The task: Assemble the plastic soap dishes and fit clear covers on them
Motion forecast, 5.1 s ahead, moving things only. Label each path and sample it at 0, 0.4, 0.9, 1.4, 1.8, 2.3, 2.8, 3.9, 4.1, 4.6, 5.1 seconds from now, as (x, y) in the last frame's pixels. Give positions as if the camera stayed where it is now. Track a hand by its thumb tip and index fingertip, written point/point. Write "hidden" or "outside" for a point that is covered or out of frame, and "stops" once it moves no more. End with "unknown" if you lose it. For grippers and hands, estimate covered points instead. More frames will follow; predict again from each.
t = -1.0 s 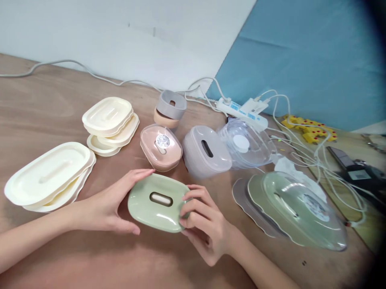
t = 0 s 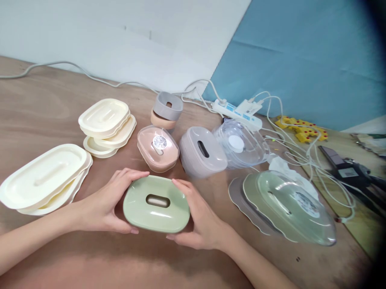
green slotted soap dish insert: (157, 205) (156, 206) (155, 207) (155, 207) (155, 206) (155, 205) (153, 206) (151, 205) stops
cream soap dish base: (158, 201) (158, 201) (156, 204) (156, 205) (157, 203) (156, 206) (153, 207) (145, 204) stops
clear cover with round sticker: (240, 143) (240, 143) (240, 143) (240, 143) (240, 143) (240, 143) (235, 140) (156, 201) (151, 203) stops
left hand: (138, 227)/(149, 175) (136, 227)/(148, 176) (137, 224)/(153, 180) (137, 223)/(155, 180) (141, 235)/(155, 179) (141, 222)/(153, 181) (140, 222)/(152, 182) (138, 231)/(145, 170) (139, 231)/(145, 170) (139, 231)/(147, 173) (131, 224)/(146, 176)
right hand: (168, 238)/(171, 181) (167, 244)/(172, 179) (164, 244)/(169, 181) (164, 236)/(169, 182) (162, 250)/(168, 180) (244, 163)/(241, 146) (242, 160)/(235, 147) (173, 182)/(172, 179) (171, 185)/(169, 182) (153, 226)/(156, 184) (148, 239)/(147, 189)

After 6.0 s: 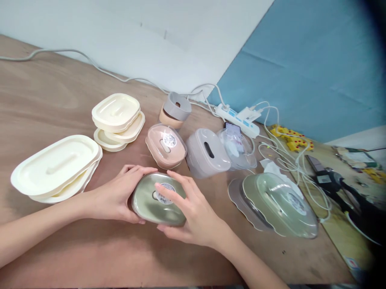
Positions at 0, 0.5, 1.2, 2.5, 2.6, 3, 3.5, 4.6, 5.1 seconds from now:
green slotted soap dish insert: (159, 200) (176, 193) (169, 143) stops
cream soap dish base: (156, 196) (175, 193) (167, 144) (171, 143) stops
clear cover with round sticker: (160, 198) (177, 191) (169, 140) (172, 139) stops
cream soap dish base: (57, 165) (57, 165) (57, 165) (139, 224) (146, 229) (171, 213) hidden (167, 213) (167, 213)
lilac slotted soap dish insert: hidden hidden hidden (208, 153) (208, 151) (194, 169) (175, 224) (165, 215) (165, 216)
lilac slotted soap dish insert: hidden hidden hidden (226, 146) (230, 147) (217, 164) (181, 215) (234, 171) (212, 156)
left hand: (145, 221)/(157, 173) (147, 218)/(154, 162) (144, 197)/(155, 174) unknown
right hand: (160, 226)/(156, 187) (176, 221)/(189, 183) (160, 158)/(184, 132) (222, 170)/(232, 169) (226, 175)/(238, 173) (229, 205)/(232, 193) (206, 247)/(205, 231) (227, 194)/(246, 195) (204, 175)/(215, 170)

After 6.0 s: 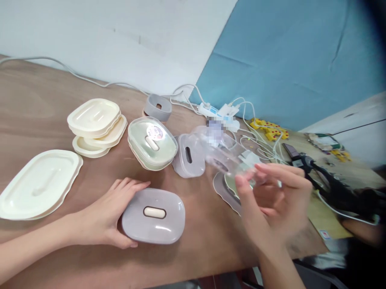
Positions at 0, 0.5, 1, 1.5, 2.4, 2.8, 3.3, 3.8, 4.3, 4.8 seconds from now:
cream soap dish base: (154, 213) (155, 212) (150, 211) (149, 209) (161, 215) (206, 97) (182, 112) (183, 113) (185, 114) (188, 116)
lilac slotted soap dish insert: (154, 216) (154, 216) (154, 216) (152, 213) (161, 217) (206, 91) (180, 108) (187, 115) stops
clear cover with round sticker: (222, 153) (181, 206) (155, 214) (153, 212) (161, 216) (209, 92) (183, 107) (184, 108) (186, 110) (189, 113)
cream soap dish base: (40, 184) (40, 184) (40, 184) (40, 184) (40, 184) (40, 184) (40, 184) (40, 184) (52, 181) (107, 222)
lilac slotted soap dish insert: (158, 107) (158, 107) (158, 107) (158, 107) (158, 107) (158, 107) (158, 107) (158, 107) (162, 84) (163, 183)
left hand: (132, 238)/(151, 187) (137, 243)/(150, 183) (138, 243)/(149, 181) (140, 242)/(149, 181) (137, 246)/(146, 179) (138, 219)/(147, 191) (135, 213)/(149, 200) (137, 209)/(150, 199) (57, 191)/(25, 165) (88, 247)/(100, 201)
right hand: (238, 178)/(251, 162) (200, 193)/(194, 185) (177, 198)/(170, 191) (152, 254)/(150, 199) (172, 250)/(161, 198) (205, 109)/(217, 88) (176, 116)/(190, 105) (164, 89)/(178, 90) (148, 91)/(169, 76) (171, 232)/(181, 151)

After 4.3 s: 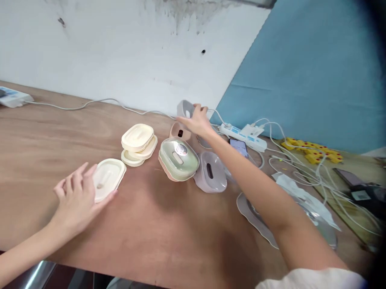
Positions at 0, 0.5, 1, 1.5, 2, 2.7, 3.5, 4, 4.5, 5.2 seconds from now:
cream soap dish base: (107, 180) (139, 220) (159, 213) (178, 206) (179, 206) (178, 206) (180, 214) hidden hidden hidden
lilac slotted soap dish insert: (188, 112) (188, 189) (185, 207) (180, 205) (180, 205) (179, 205) (181, 213) (182, 214) (181, 214) (177, 212)
clear cover with round sticker: (235, 162) (235, 162) (235, 162) (235, 162) (235, 162) (234, 162) (198, 208) (183, 210) (181, 210) (178, 210)
left hand: (113, 187)/(100, 166) (128, 234)/(139, 197) (168, 230)/(177, 180) (165, 219)/(176, 182) (162, 218)/(176, 185) (161, 216)/(175, 186) (163, 229)/(175, 185) (161, 230)/(175, 188) (162, 230)/(175, 190) (162, 236)/(178, 186)
right hand: (177, 118)/(193, 107) (195, 226)/(204, 163) (202, 233)/(195, 185) (194, 233)/(190, 187) (188, 237)/(190, 188) (247, 178)/(235, 165) (216, 197)/(212, 192) (197, 209)/(195, 193) (181, 242)/(179, 199) (174, 243)/(174, 199)

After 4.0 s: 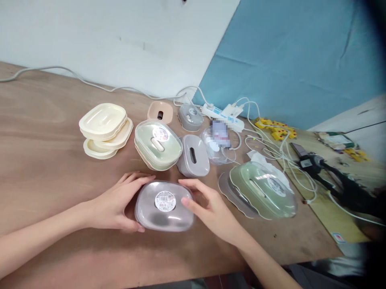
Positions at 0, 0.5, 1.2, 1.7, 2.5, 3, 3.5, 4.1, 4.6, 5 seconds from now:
lilac slotted soap dish insert: (194, 156) (194, 156) (194, 156) (193, 155) (204, 151) (221, 150) (167, 200) (156, 207) (162, 204) (161, 204)
lilac slotted soap dish insert: (164, 207) (163, 207) (158, 207) (123, 197) (37, 174) stops
clear cover with round sticker: (165, 205) (164, 205) (159, 205) (121, 194) (31, 171) stops
cream soap dish base: (103, 121) (103, 121) (103, 121) (103, 121) (109, 120) (118, 138) (161, 223) (158, 205) (163, 203) (161, 202)
right hand: (181, 201)/(178, 183) (164, 238)/(160, 193) (157, 240)/(155, 192) (195, 178)/(194, 165) (209, 176)/(208, 172) (226, 186)/(235, 182) (201, 215)/(195, 217) (188, 213)/(179, 219) (224, 160)/(221, 155) (218, 162)/(216, 161)

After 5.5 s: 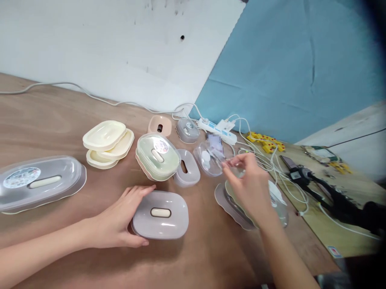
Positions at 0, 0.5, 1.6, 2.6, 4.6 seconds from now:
lilac slotted soap dish insert: (160, 214) (160, 215) (159, 215) (159, 212) (100, 190)
cream soap dish base: (160, 213) (161, 212) (157, 212) (157, 210) (113, 185)
clear cover with round sticker: (212, 158) (179, 209) (160, 212) (161, 210) (94, 186)
left hand: (143, 239)/(155, 188) (144, 240)/(154, 185) (144, 237)/(154, 186) (149, 239)/(153, 183) (97, 213)/(79, 154)
right hand: (224, 164)/(231, 165) (192, 194)/(190, 193) (159, 210)/(153, 193) (159, 248)/(153, 191) (198, 220)/(198, 181)

